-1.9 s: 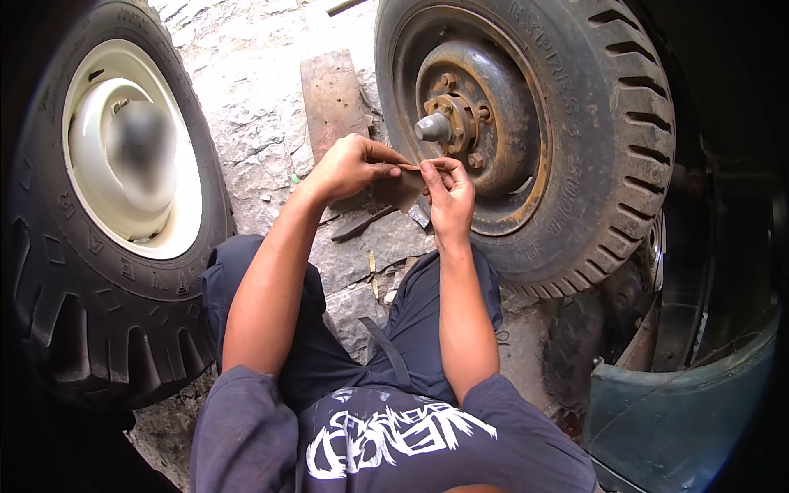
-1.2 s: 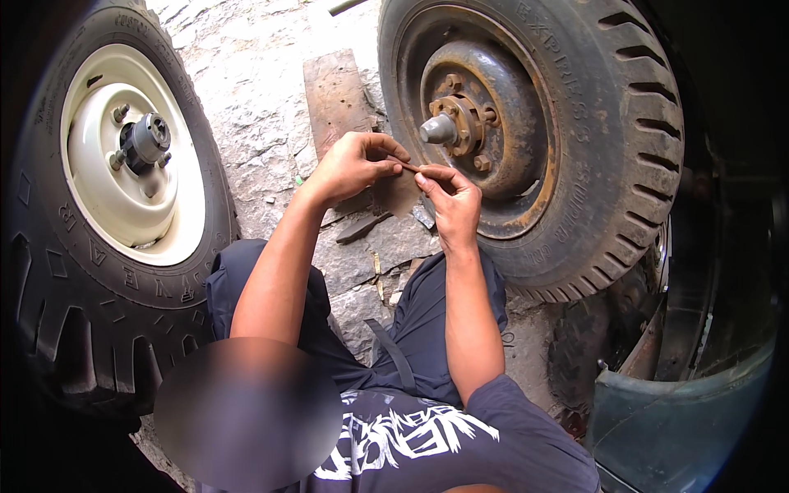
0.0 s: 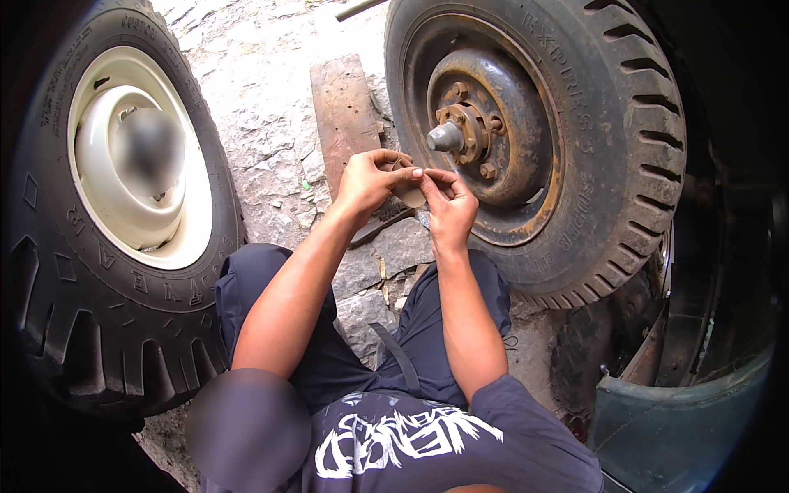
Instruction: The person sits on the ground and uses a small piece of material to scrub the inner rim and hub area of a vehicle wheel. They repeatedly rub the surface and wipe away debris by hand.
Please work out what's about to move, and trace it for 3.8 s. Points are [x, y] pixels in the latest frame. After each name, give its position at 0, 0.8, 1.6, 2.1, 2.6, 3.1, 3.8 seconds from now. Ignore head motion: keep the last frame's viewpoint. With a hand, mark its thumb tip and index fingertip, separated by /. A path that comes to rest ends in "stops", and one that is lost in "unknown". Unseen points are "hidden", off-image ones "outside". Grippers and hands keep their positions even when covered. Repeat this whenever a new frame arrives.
small piece of brown sandpaper: [408, 189] [448, 183] [545, 174] [548, 191] [551, 171] [547, 198] [481, 236]
left hand: [418, 175]/[409, 160] [446, 174]/[448, 165] [544, 164]/[545, 154] [548, 171]/[546, 170] [546, 160]/[545, 160] [544, 189]/[544, 191] [487, 233]/[486, 231]
right hand: [419, 176]/[425, 169] [450, 199]/[458, 182] [667, 231]/[698, 223] [670, 242]/[690, 214] [667, 243]/[683, 208] [665, 243]/[679, 202] [656, 240]/[675, 197]

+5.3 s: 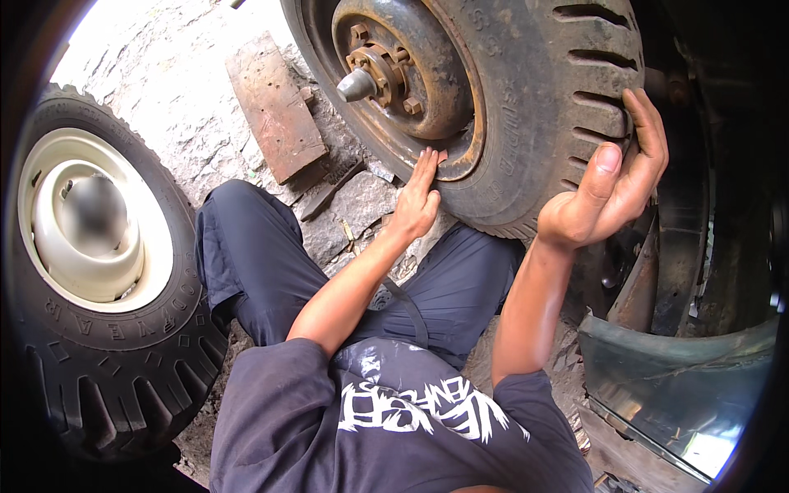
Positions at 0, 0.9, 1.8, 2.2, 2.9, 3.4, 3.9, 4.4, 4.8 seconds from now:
small piece of brown sandpaper: [438, 158] [459, 155] [466, 138] [468, 130] [465, 105] [442, 50] [460, 87] [448, 51] [449, 28]
left hand: [428, 190]/[431, 148] [451, 198]/[448, 146] [470, 192]/[456, 131] [480, 195]/[454, 124] [476, 164]/[455, 98] [468, 122]/[446, 61] [463, 133]/[453, 82] [453, 105]/[450, 64] [479, 96]/[453, 40]
right hand: [615, 146]/[631, 88] [616, 150]/[627, 91] [613, 148]/[623, 92] [601, 141]/[614, 88] [606, 148]/[617, 90] [606, 150]/[612, 89] [609, 156]/[615, 91] [603, 150]/[618, 89] [613, 151]/[632, 95]

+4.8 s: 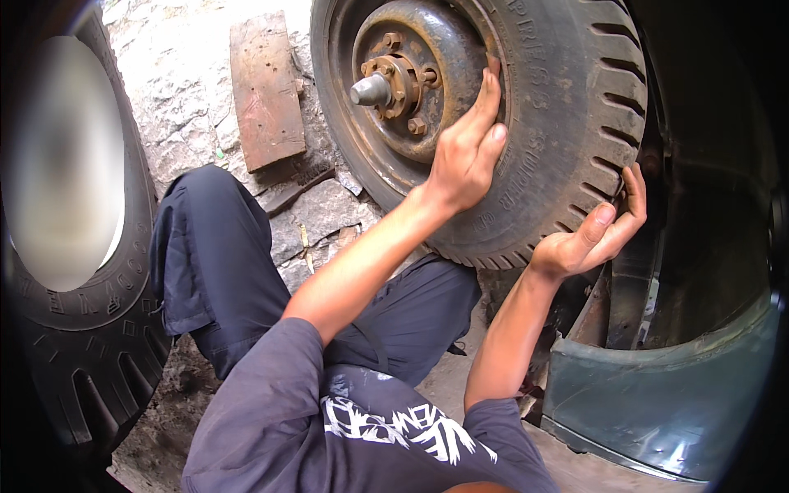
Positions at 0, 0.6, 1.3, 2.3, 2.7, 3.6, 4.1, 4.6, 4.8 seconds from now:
small piece of brown sandpaper: [493, 70] [500, 125] [495, 142] [501, 148] [506, 82] [504, 117] [503, 104] [492, 80] [493, 87]
left hand: [499, 137]/[491, 81] [477, 191]/[497, 127] [495, 137]/[496, 127] [503, 136]/[497, 131] [505, 76]/[503, 76] [505, 96]/[500, 98] [501, 90]/[495, 92] [489, 69]/[485, 74] [487, 63]/[484, 67]
right hand: [613, 207]/[628, 168] [615, 200]/[632, 167] [611, 198]/[630, 168] [606, 187]/[631, 171] [605, 184]/[631, 170] [599, 180]/[629, 171] [592, 175]/[624, 172] [584, 168]/[619, 167] [582, 166]/[619, 165]

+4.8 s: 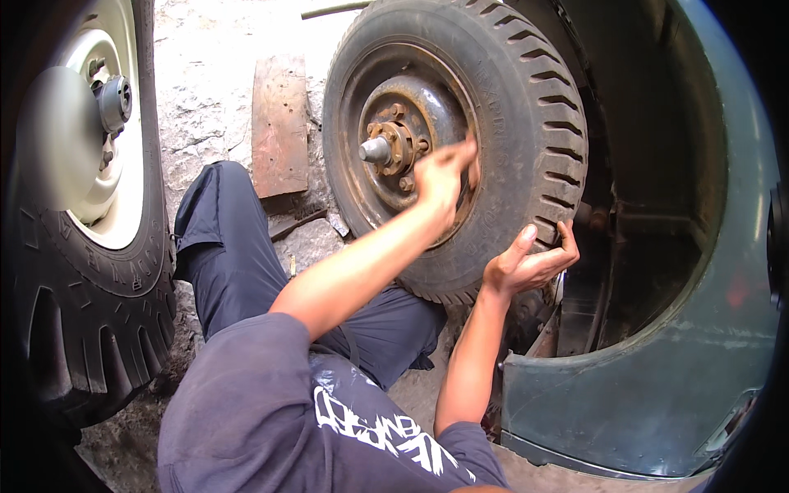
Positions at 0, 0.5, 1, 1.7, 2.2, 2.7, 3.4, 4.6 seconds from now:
small piece of brown sandpaper: [472, 159] [463, 203] [475, 150] [473, 171] [470, 195] [469, 166] [470, 131] [465, 127]
left hand: [470, 140]/[468, 143] [467, 187]/[463, 185] [478, 130]/[465, 121] [481, 162]/[472, 155] [479, 173]/[472, 166] [474, 148]/[465, 138] [471, 115]/[462, 120] [468, 113]/[465, 125]

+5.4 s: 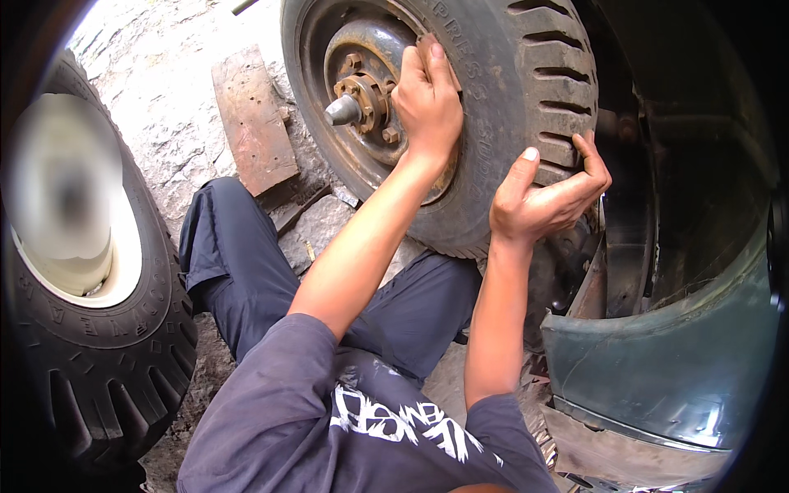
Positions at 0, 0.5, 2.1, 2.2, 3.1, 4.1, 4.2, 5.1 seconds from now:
small piece of brown sandpaper: [440, 59] [449, 59] [454, 58] [454, 58] [460, 94] [455, 90] [454, 99] [414, 18]
left hand: [439, 47]/[443, 68] [437, 39]/[440, 52] [421, 26]/[413, 23] [434, 43]/[426, 39] [459, 82]/[451, 79] [451, 78]/[447, 82] [456, 92]/[451, 94] [420, 15]/[418, 31]

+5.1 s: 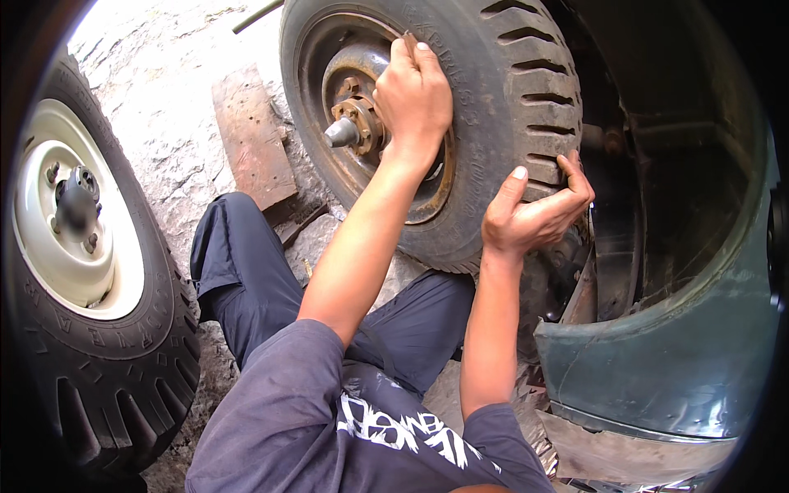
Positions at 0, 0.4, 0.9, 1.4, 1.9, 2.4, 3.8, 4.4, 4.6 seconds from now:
small piece of brown sandpaper: [411, 44] [407, 48] [401, 37] [407, 45] [414, 52] [421, 60] [406, 50] [405, 53] [433, 96]
left hand: [416, 43]/[414, 57] [415, 46]/[409, 61] [414, 44]/[408, 63] [391, 25]/[382, 46] [389, 26]/[383, 51] [425, 64]/[415, 81] [415, 57]/[405, 77] [416, 59]/[408, 83] [437, 96]/[427, 113]

